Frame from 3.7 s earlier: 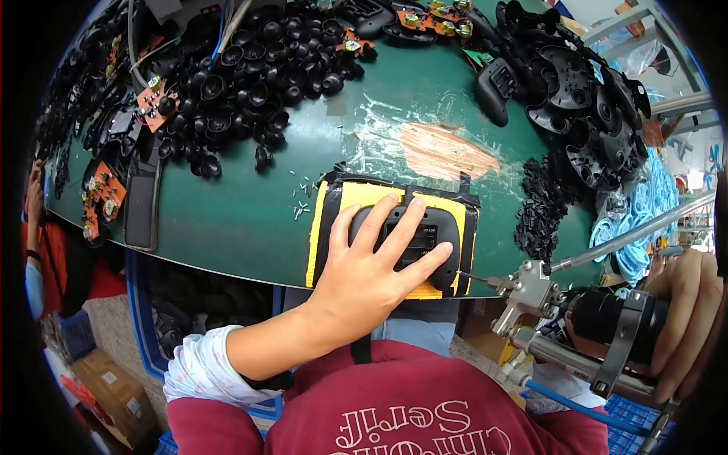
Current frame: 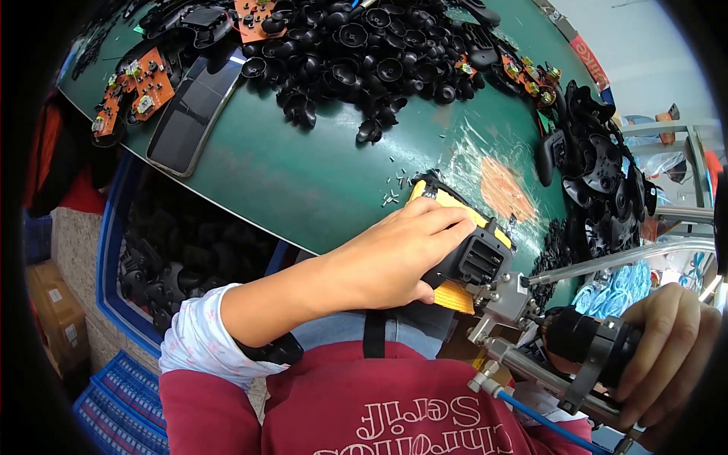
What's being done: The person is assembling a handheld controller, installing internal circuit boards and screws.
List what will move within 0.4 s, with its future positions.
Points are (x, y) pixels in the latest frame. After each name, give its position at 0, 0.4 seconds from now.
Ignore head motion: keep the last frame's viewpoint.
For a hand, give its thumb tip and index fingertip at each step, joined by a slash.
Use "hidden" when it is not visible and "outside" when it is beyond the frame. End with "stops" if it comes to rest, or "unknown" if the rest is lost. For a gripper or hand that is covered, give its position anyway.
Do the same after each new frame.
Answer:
assembled black game controller: (469, 255) (486, 246)
left hand: (427, 295)/(474, 225) (453, 287)/(497, 218)

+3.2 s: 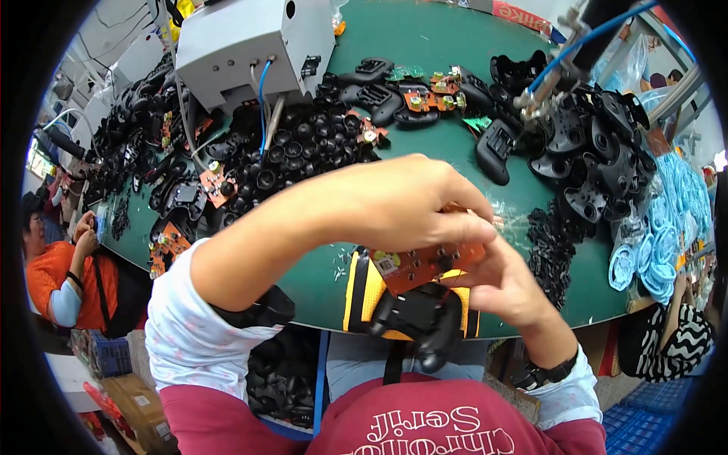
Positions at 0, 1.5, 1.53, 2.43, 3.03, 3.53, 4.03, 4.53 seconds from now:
black controller back shell: (419, 316) (406, 323) (408, 323) (412, 327) (433, 324) (421, 319) (421, 309) (422, 312)
orange circuit board: (430, 259) (401, 279) (405, 279) (413, 288) (421, 284) (429, 275) (439, 268) (443, 282)
small black plastic piece: hidden hidden hidden (491, 276) (445, 294) hidden hidden hidden
left hand: (477, 235)/(479, 217) (397, 283)/(392, 263) (395, 284)/(391, 266) (415, 298)/(414, 269) (427, 295)/(420, 268) (432, 294)/(430, 259) (398, 336)/(396, 309) (401, 329)/(397, 311)
right hand: (462, 294)/(449, 216) (492, 311)/(493, 302) (487, 304)/(488, 294) (494, 277)/(496, 271) (448, 299)/(449, 292) (445, 279)/(453, 223) (463, 254)/(460, 227) (469, 274)/(471, 243)

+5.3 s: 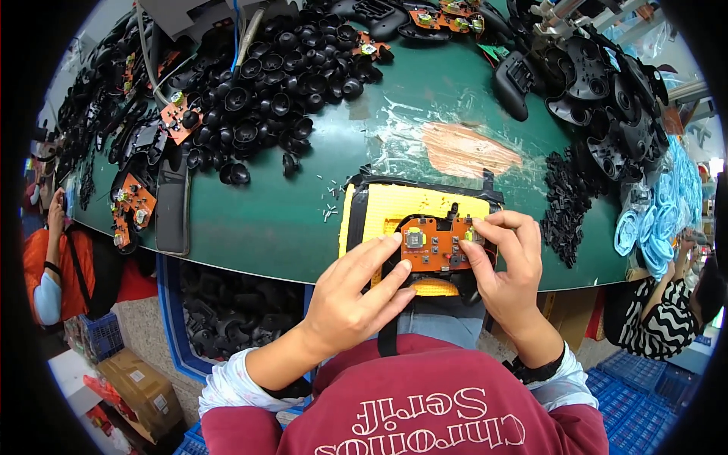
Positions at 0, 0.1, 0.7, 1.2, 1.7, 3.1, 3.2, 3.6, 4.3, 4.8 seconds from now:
black thumbstick cap: (290, 165) (290, 165) (290, 165) (290, 165) (290, 165) (290, 165) (290, 165) (304, 177) (408, 243) (409, 245)
black thumbstick cap: hidden hidden hidden hidden hidden hidden hidden (484, 235) (465, 241) (467, 240)
left hand: (401, 293)/(405, 265) (400, 292)/(404, 264) (401, 300)/(408, 276) (397, 297)/(408, 272) (393, 285)/(405, 265) (307, 206)/(301, 188) (297, 182)/(284, 167) (310, 189)/(296, 178) (403, 259)/(408, 231) (405, 261)/(416, 232)
right hand: (466, 242)/(478, 222) (466, 250)/(480, 233) (452, 248)/(467, 231) (456, 262)/(453, 246) (456, 260)/(449, 243) (358, 92)/(349, 87) (365, 93)/(360, 91) (496, 246)/(499, 231) (476, 253)/(477, 242) (477, 254)/(478, 238)

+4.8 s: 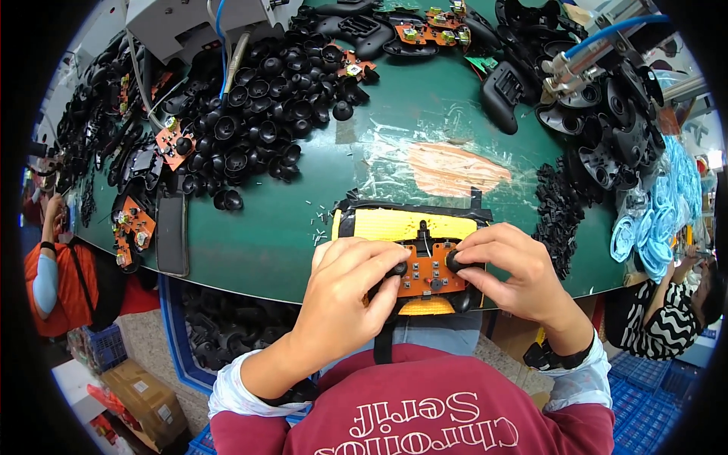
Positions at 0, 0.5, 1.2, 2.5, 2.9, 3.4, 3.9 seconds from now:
black controller back shell: (425, 278) (425, 278) (417, 266) (374, 249) (418, 261) (425, 283) (377, 265)
orange circuit board: (427, 270) (427, 270) (415, 258) (416, 237) stops
black thumbstick cap: (397, 267) (397, 268) (384, 254) hidden (388, 246) (402, 258) hidden
black thumbstick cap: (455, 260) (456, 261) (440, 250) hidden hidden hidden hidden
black controller front shell: hidden hidden (591, 167) (439, 246) (418, 250) (426, 267) (433, 247)
left hand: (395, 282)/(405, 254) (395, 281)/(402, 254) (390, 290)/(390, 221) (393, 284)/(347, 194) (404, 280)/(383, 220) (403, 301)/(401, 233) (375, 245)/(358, 198)
right hand: (466, 274)/(466, 259) (464, 275)/(464, 258) (580, 167)/(588, 151) (458, 282)/(461, 218) (432, 289)/(437, 229) (438, 307)/(456, 233) (455, 276)/(452, 211)

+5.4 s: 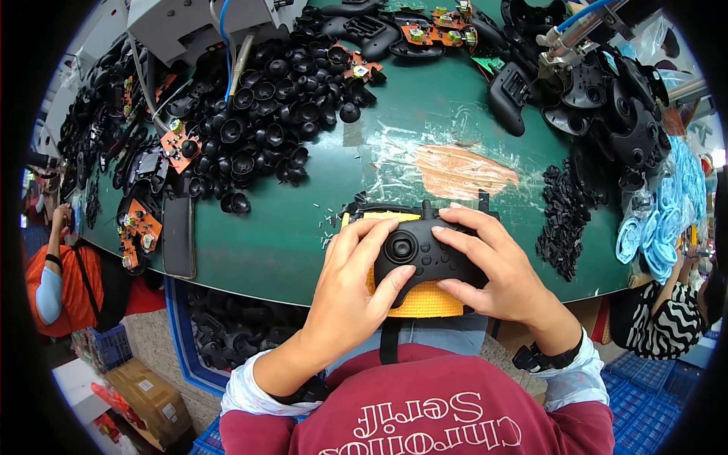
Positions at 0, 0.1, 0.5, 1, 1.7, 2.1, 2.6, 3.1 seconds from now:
black controller back shell: (428, 264) (429, 263) (446, 292) (444, 304) (428, 302) (420, 270) (443, 255) (438, 263)
black controller front shell: (430, 253) (431, 252) (448, 271) (445, 290) (429, 290) (420, 286) (443, 273) hidden
left hand: (404, 272)/(393, 223) (403, 272)/(393, 224) (418, 311)/(415, 246) (436, 309)/(438, 282) (434, 314)/(432, 262) (399, 309)/(383, 275) (417, 302)/(410, 273) (432, 301)/(469, 268)
right hand: (446, 285)/(439, 231) (448, 284)/(445, 227) (453, 298)/(456, 251) (448, 306)/(457, 276) (449, 302)/(442, 258) (453, 290)/(453, 255) (468, 283)/(476, 255) (677, 108)/(680, 76)

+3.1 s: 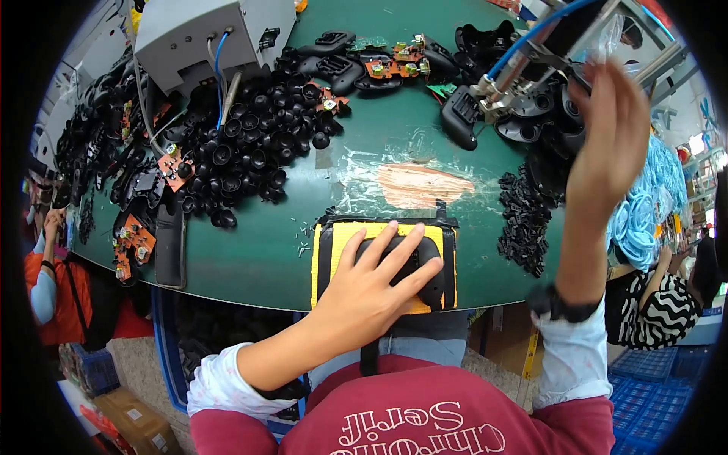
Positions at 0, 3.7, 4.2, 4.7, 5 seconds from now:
electric screwdriver with blue hose: (540, 63) (276, 349) (334, 336) (555, 284) (629, 90)
left hand: (403, 301)/(432, 265) (375, 310)/(382, 241) (377, 311)/(385, 243) (376, 308)/(377, 248) (365, 279)/(378, 253)

